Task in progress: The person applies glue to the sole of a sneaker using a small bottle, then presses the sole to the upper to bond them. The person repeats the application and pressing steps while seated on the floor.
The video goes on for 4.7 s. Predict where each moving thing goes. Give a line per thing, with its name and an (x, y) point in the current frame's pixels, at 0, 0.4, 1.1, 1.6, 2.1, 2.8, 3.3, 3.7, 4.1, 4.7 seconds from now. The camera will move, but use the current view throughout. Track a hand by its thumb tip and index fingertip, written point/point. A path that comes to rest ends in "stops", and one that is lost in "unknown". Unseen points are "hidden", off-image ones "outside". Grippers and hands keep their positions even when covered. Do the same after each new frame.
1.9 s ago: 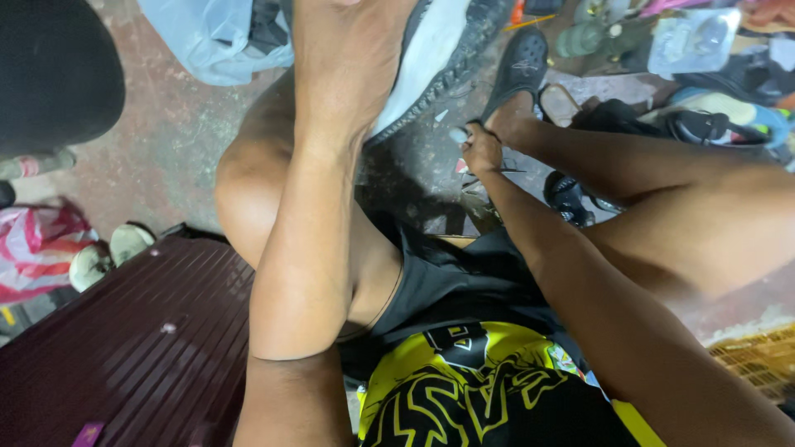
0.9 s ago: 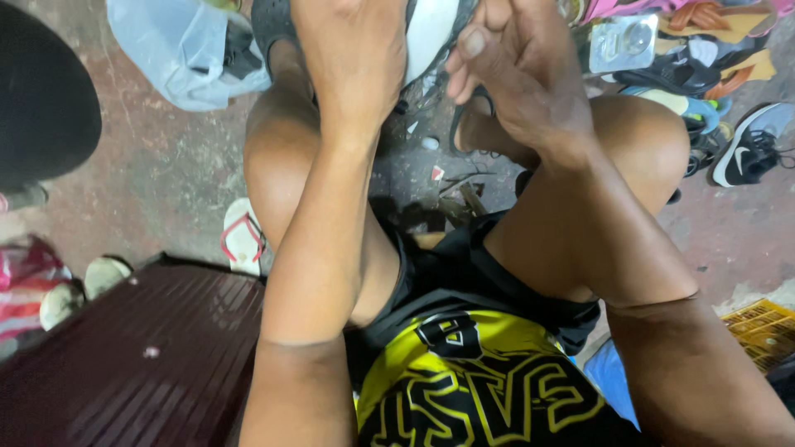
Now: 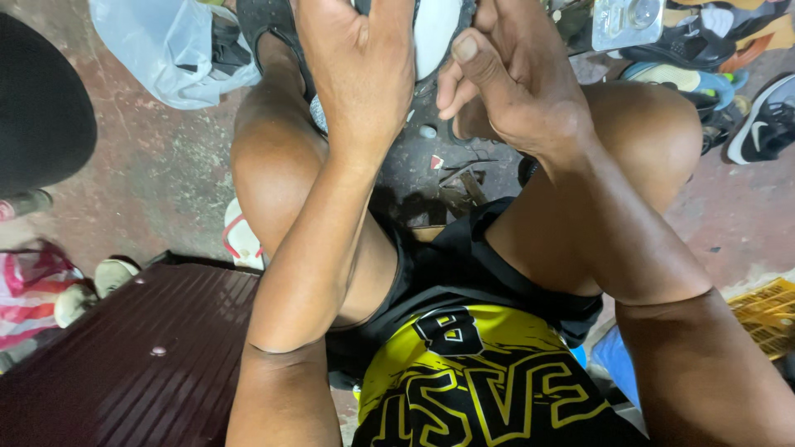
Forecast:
black sneaker with white midsole: (429, 27) (427, 30) (429, 32) (433, 26) (433, 30) (430, 25) (424, 30) (442, 14) (426, 29) (415, 52)
left hand: outside/(390, 7) outside outside outside outside outside outside outside outside outside
right hand: (458, 43)/outside (455, 42)/(467, 33) (455, 41)/(467, 35) (459, 42)/(454, 11) (457, 42)/(472, 40) (457, 42)/outside (473, 28)/(471, 20) (474, 28)/outside (456, 34)/outside (523, 20)/(515, 33)

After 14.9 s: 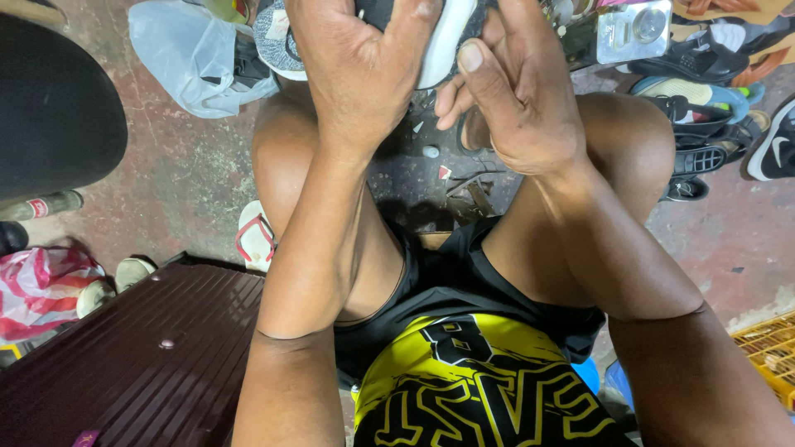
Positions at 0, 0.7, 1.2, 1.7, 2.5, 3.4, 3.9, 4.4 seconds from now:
black sneaker with white midsole: (437, 32) (438, 38) (440, 39) (434, 46) (428, 43) (436, 50) (447, 60) (437, 50)
right hand: (462, 52)/outside (470, 54)/outside (469, 53)/outside (466, 55)/(457, 22) (465, 58)/(456, 14) (478, 67)/(466, 30) (476, 69)/(475, 52) (472, 69)/(472, 1)

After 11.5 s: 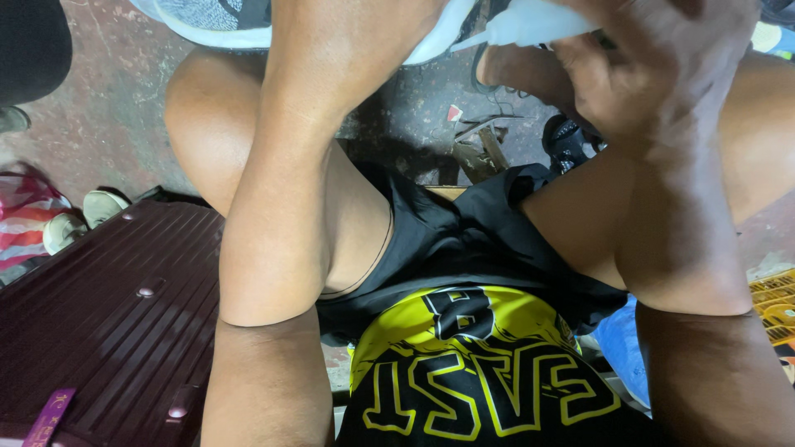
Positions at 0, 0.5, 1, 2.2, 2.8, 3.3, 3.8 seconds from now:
black sneaker with white midsole: hidden hidden (327, 14) outside outside outside outside
small translucent glue bottle: (532, 24) (471, 70) (447, 88) (440, 77) (440, 77) hidden hidden

